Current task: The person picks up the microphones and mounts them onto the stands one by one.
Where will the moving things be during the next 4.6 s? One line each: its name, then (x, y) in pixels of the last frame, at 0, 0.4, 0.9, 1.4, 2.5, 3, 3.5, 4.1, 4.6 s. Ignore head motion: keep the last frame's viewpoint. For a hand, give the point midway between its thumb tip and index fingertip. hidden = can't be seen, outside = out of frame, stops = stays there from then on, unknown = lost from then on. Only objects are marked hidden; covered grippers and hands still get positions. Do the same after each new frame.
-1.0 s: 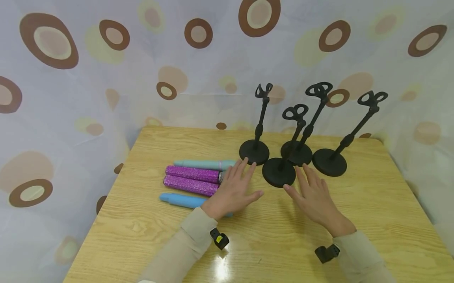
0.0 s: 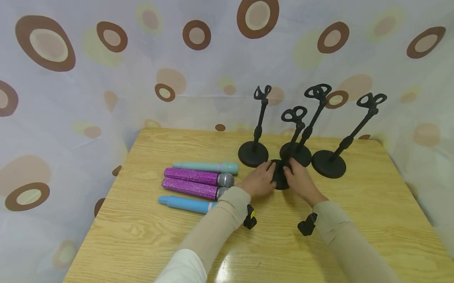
black microphone stand: (290, 149) (289, 150) (288, 155) (285, 166) (279, 202) (278, 206) stops
left hand: (278, 171) (277, 176) (276, 180) (273, 186) (272, 217) (271, 222) (263, 218) (222, 204) (208, 206)
right hand: (287, 163) (283, 165) (281, 170) (279, 182) (273, 213) (272, 222) stops

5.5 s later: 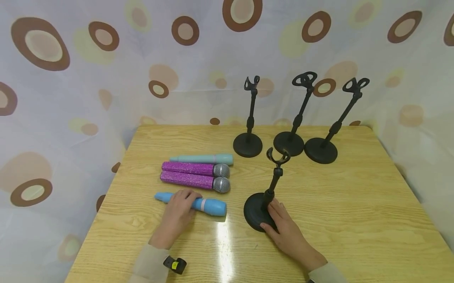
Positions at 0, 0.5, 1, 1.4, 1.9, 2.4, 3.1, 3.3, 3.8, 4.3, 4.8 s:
blue microphone: (192, 203) (197, 191) (208, 175) (215, 164) (237, 146) (270, 138) (288, 150) (291, 155) (292, 157) stops
left hand: (204, 199) (207, 190) (215, 177) (225, 165) (249, 150) (275, 139) (289, 152) (289, 154) (291, 155) (290, 153) (288, 157)

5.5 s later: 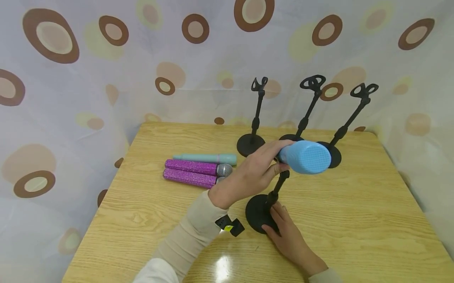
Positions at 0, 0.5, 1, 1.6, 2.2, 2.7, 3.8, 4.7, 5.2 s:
blue microphone: (296, 156) (295, 157) (297, 157) (298, 158) (297, 157) (295, 157) (300, 158) (293, 164) (290, 169)
left hand: (296, 155) (290, 154) (285, 182) (284, 193) stops

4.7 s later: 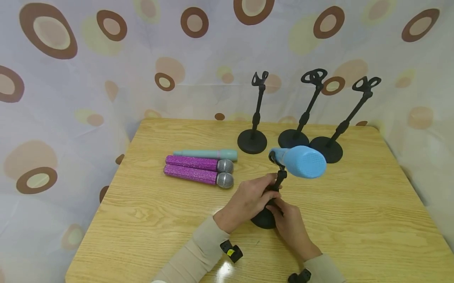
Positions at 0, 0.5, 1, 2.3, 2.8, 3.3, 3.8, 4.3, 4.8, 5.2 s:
blue microphone: (294, 160) (290, 165) (290, 166) (285, 173) stops

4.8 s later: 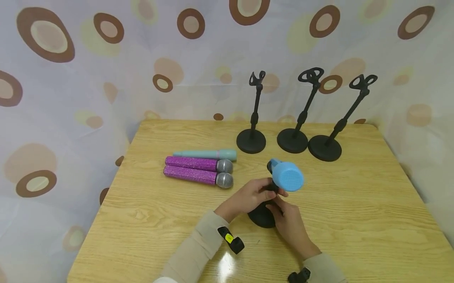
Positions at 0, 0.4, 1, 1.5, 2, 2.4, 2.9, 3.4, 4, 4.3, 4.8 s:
black microphone stand: (269, 197) (269, 197) (272, 194) (272, 193) (272, 192) (272, 192) (279, 186) (289, 183) (301, 173) (306, 169) (311, 164)
blue microphone: (282, 173) (283, 174) (284, 173) (284, 173) (285, 172) (285, 172) (294, 164) (307, 161) (322, 148) (326, 144) (335, 137)
left hand: (283, 190) (283, 191) (274, 193) (262, 206) (265, 206) (265, 204) (271, 201) (280, 196) (290, 189) (294, 186) (298, 180)
right hand: (271, 198) (271, 199) (269, 202) (267, 206) (267, 208) (267, 209) (273, 202) (282, 198) (294, 192) (298, 189) (302, 181)

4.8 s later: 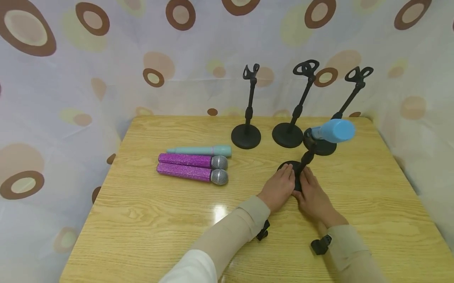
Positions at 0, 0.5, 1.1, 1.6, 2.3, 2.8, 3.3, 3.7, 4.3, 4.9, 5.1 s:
black microphone stand: (306, 159) (313, 152) (318, 147) (320, 144) stops
blue microphone: (330, 131) (341, 123) (346, 117) stops
black microphone stand: (250, 110) (250, 110) (250, 110) (250, 110) (250, 110) (249, 111) (250, 112) (251, 113) (255, 120) (258, 129) (258, 134)
left hand: (294, 176) (302, 170) (309, 167) (310, 167) (278, 160) (250, 143) (246, 142) (249, 143) (250, 149) (253, 153) (253, 155)
right hand: (298, 177) (306, 171) (311, 165) (312, 164) (296, 169) (259, 144) (252, 139) (254, 140) (256, 147) (260, 156) (260, 159)

